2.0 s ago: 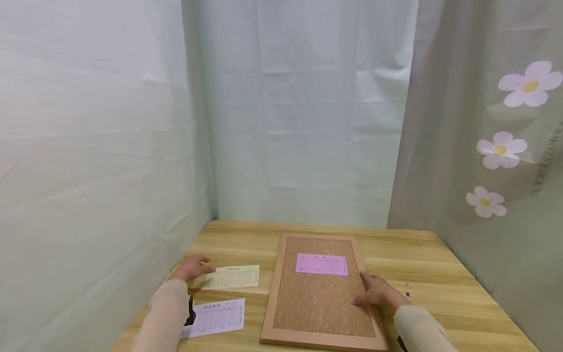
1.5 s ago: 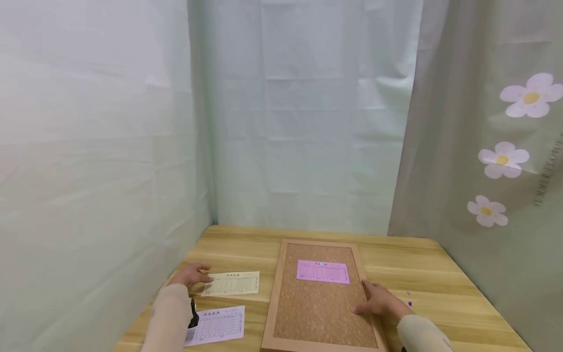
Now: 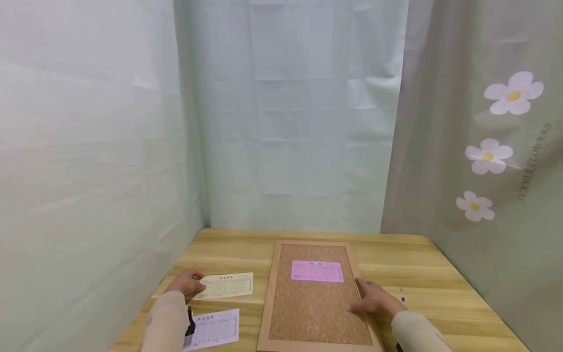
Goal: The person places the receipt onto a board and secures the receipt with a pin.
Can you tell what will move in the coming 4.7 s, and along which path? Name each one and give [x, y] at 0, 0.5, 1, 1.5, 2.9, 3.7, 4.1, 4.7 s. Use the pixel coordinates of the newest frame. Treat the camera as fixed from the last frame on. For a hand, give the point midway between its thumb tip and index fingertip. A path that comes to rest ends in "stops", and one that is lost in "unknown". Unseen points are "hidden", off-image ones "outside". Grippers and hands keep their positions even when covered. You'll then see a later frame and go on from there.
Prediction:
yellow receipt: [225, 286] [225, 285] [224, 283] [224, 276] [257, 250] [290, 253] [299, 259] [309, 266]
left hand: [193, 284] [192, 286] [189, 285] [190, 277] [224, 251] [256, 254] [265, 259] [275, 265]

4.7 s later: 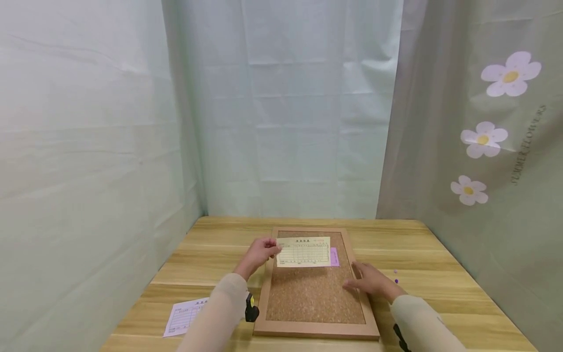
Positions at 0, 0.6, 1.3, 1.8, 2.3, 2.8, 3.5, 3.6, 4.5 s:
yellow receipt: [304, 251] [313, 261] [314, 271] [313, 274] stops
left hand: [270, 250] [279, 258] [282, 267] [282, 269] [278, 259] [282, 264] [282, 277] stops
right hand: [339, 273] [338, 258] [326, 271] [326, 277] [327, 278] unknown

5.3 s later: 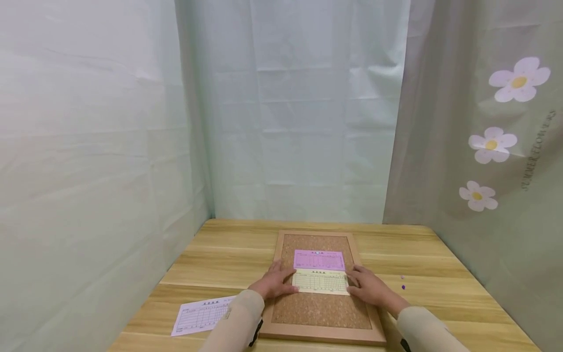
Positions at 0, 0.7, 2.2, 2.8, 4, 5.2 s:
right hand: [339, 280] [362, 255] [401, 264] [400, 277] [393, 285] [392, 285]

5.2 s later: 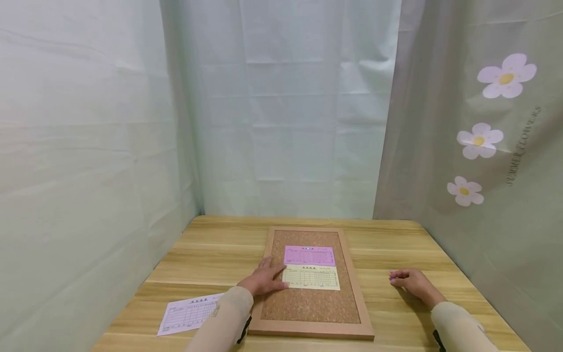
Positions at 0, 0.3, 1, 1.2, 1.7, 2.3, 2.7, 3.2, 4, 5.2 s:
dark purple push pin: [391, 279] [391, 278] [385, 273] [383, 268] [374, 262] [354, 252] [345, 250] [338, 248] [325, 248] [313, 254]
right hand: [381, 280] [382, 280] [378, 276] [374, 272] [365, 266] [345, 254] [337, 252] [330, 249] [316, 250] [305, 257]

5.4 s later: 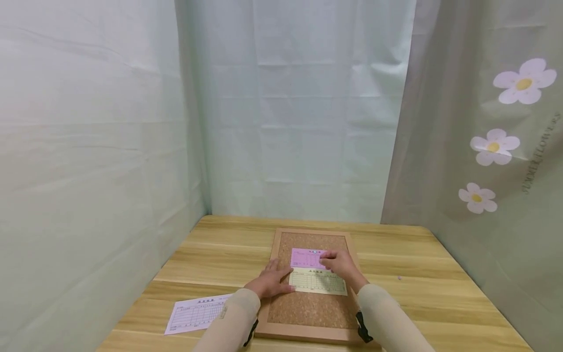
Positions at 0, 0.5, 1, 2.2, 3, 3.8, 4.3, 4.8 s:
dark purple push pin: [320, 258] [319, 263] [319, 266] stops
right hand: [311, 261] [310, 265] [309, 268] [307, 273] stops

